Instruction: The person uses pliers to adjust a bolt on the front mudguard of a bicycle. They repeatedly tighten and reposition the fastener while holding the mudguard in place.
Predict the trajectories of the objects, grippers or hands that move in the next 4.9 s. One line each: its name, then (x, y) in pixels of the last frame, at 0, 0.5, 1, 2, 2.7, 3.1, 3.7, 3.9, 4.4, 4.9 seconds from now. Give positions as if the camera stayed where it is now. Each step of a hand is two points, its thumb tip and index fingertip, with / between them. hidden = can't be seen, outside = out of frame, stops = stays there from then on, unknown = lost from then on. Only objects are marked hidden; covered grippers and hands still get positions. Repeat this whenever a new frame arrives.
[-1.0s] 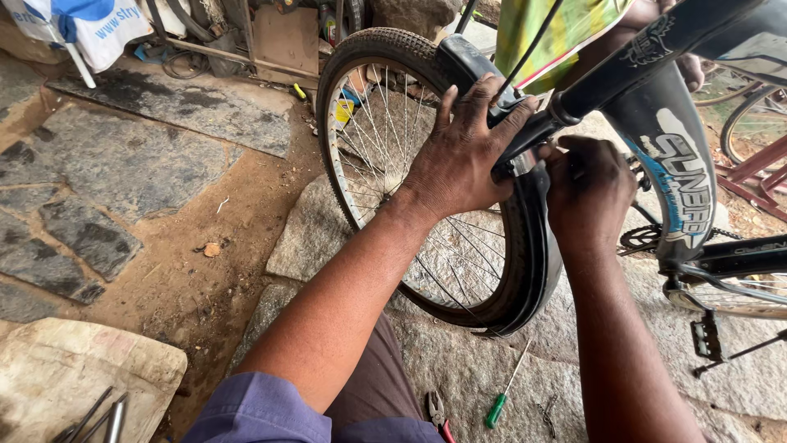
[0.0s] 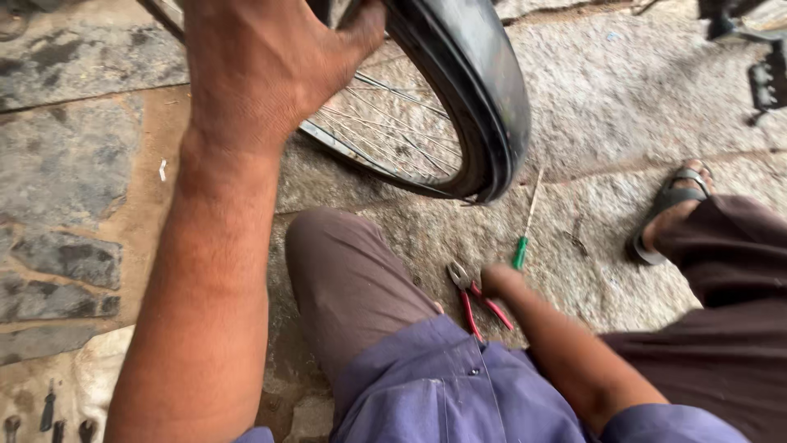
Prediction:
red-handled pliers: (475, 297) (472, 286) (602, 166) (570, 16) outside outside outside outside outside (521, 273)
right hand: (484, 284)/(494, 278) (469, 285)/(479, 284) (560, 179)/(556, 172) (544, 105)/(563, 47) (576, 82)/(591, 19) (549, 105)/(573, 32) (549, 105)/(567, 47) (563, 93)/(579, 33) (601, 89)/outside (579, 39)/(590, 55)

